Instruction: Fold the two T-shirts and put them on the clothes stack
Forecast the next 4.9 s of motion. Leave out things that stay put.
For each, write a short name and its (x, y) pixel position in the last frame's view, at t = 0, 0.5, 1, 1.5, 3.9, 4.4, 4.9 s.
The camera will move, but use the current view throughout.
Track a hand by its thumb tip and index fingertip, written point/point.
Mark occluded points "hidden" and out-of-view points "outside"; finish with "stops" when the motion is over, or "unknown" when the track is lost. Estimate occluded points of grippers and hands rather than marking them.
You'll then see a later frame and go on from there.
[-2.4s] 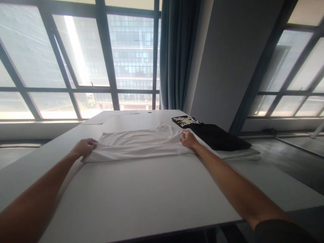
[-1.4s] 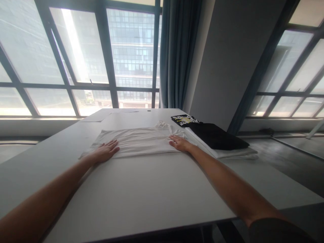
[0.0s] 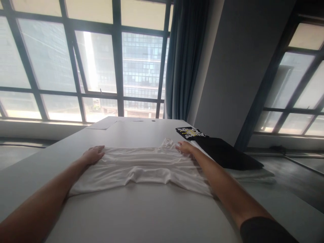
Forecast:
white T-shirt: (140, 167) (139, 162) (142, 166) (142, 168) (152, 157) (160, 161) (160, 160)
right hand: (176, 148)/(177, 143) (176, 135)/(174, 132) (191, 149)/(192, 146) (188, 164)/(184, 154) unknown

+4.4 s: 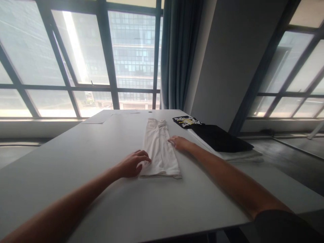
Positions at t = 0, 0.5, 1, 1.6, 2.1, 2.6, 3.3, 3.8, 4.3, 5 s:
left hand: (142, 165)/(151, 164) (148, 158)/(150, 158) (148, 151)/(147, 152) (150, 150)/(148, 145) (149, 145)/(150, 144) (149, 139)/(145, 137) (148, 162)/(148, 153) (144, 144)/(144, 139) (156, 151)/(154, 143) (150, 151)/(146, 142)
right hand: (175, 145)/(167, 141) (173, 158)/(168, 155) (171, 148)/(172, 149) (169, 144)/(171, 139) (169, 142)/(170, 143) (171, 139)/(170, 136) (167, 148)/(165, 143) (167, 146)/(165, 137) (161, 148)/(158, 140) (160, 151)/(162, 142)

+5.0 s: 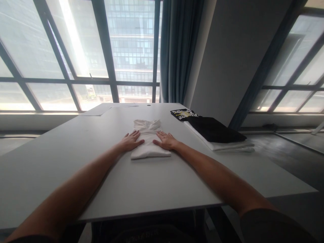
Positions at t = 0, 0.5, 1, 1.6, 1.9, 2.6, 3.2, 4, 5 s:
white T-shirt: (149, 141) (150, 141) (150, 140) (148, 139) (149, 137) (148, 132) (149, 136) stops
left hand: (144, 140)/(140, 133) (146, 152)/(146, 140) (139, 153)/(136, 146) (139, 163)/(140, 154) (137, 139)/(135, 144) (137, 117)/(136, 117) (138, 126)/(136, 126) (134, 123)/(133, 123) (149, 130)/(147, 129)
right hand: (153, 140)/(156, 133) (156, 146)/(157, 137) (162, 151)/(171, 152) (166, 149)/(163, 148) (163, 133)/(165, 133) (157, 115)/(156, 115) (158, 125)/(159, 123) (157, 127)/(158, 123) unknown

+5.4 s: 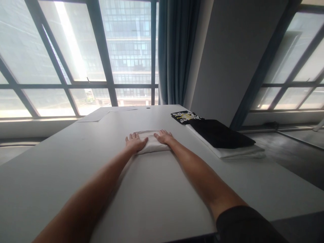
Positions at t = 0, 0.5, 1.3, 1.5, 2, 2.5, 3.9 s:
white T-shirt: (152, 142) (152, 145) (147, 145) (146, 146) (160, 133) (175, 110) (188, 117)
left hand: (148, 138)/(139, 134) (149, 149)/(148, 141) (135, 153)/(139, 144) (135, 154)/(137, 143) (136, 147)/(135, 141) (143, 141)/(141, 136) (140, 145)/(139, 140)

